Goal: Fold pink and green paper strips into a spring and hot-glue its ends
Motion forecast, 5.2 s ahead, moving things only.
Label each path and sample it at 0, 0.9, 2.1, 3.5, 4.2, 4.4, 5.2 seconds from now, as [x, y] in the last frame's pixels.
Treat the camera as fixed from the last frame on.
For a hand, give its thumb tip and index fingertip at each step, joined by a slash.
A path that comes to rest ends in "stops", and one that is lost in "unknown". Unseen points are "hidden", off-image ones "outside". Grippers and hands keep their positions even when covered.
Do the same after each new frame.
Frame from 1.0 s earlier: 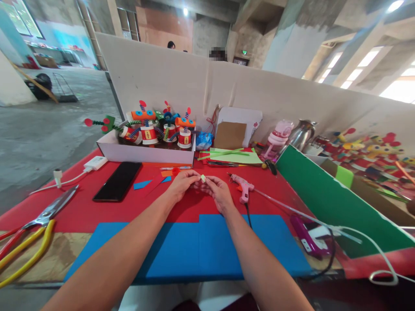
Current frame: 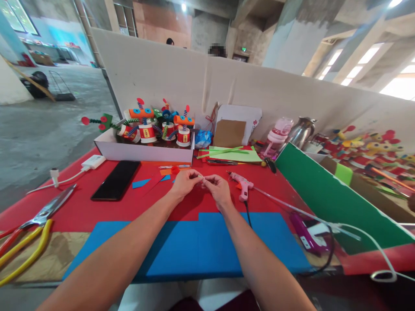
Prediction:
pink hot glue gun: [243, 184] [243, 184] [243, 184] [243, 185] [227, 185] [228, 184] [229, 172]
right hand: [202, 179]/[205, 179] [205, 177]/[207, 177] [206, 177]/[207, 176] [249, 192]/[252, 199] [235, 182]/[238, 191] [224, 190]/[232, 197] [226, 180]/[225, 184]

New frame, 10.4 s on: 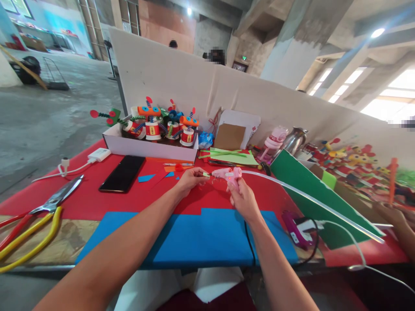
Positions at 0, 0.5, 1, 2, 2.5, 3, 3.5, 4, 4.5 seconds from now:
pink hot glue gun: [231, 176] [231, 176] [230, 176] [231, 176] [234, 176] [245, 178] [244, 184] stops

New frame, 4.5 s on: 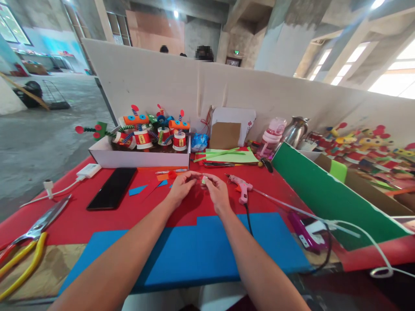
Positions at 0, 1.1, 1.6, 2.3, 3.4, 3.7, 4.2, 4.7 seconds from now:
left hand: [200, 180]/[202, 176] [205, 180]/[203, 179] [198, 172]/[198, 176] [203, 181]/[197, 182] [203, 180]/[200, 181] [203, 183]/[201, 183] [202, 183]/[206, 185] [198, 176]/[202, 177]

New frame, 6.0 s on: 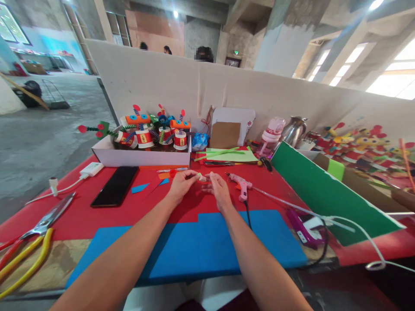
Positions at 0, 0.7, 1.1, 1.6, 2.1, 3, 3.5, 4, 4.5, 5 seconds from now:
left hand: [201, 176]/[201, 178] [199, 172]/[199, 175] [201, 176]/[198, 171] [202, 176]/[200, 173] [199, 174]/[197, 170] [201, 176]/[199, 169] [199, 174]/[199, 172] [195, 169]/[194, 169] [196, 171]/[195, 170] [200, 176]/[200, 176]
right hand: [209, 172]/[206, 176] [202, 180]/[202, 175] [207, 174]/[205, 173] [210, 173]/[209, 173] [213, 173]/[213, 169] [209, 175]/[208, 173] [207, 176]/[206, 172] [210, 175]/[209, 170] [208, 175]/[208, 171] [201, 182]/[202, 176]

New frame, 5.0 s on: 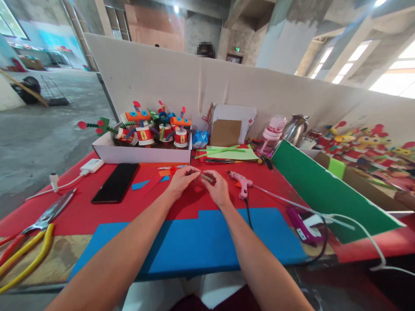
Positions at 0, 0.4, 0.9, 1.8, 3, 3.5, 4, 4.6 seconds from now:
left hand: [201, 173]/[200, 173] [198, 169]/[197, 170] [196, 168]/[194, 169] [196, 164]/[198, 170] [207, 176]/[205, 174] stops
right hand: [202, 179]/[203, 173] [205, 178]/[203, 174] [208, 177]/[205, 172] [204, 177]/[204, 174] [209, 172]/[206, 176] [203, 177]/[202, 175] stops

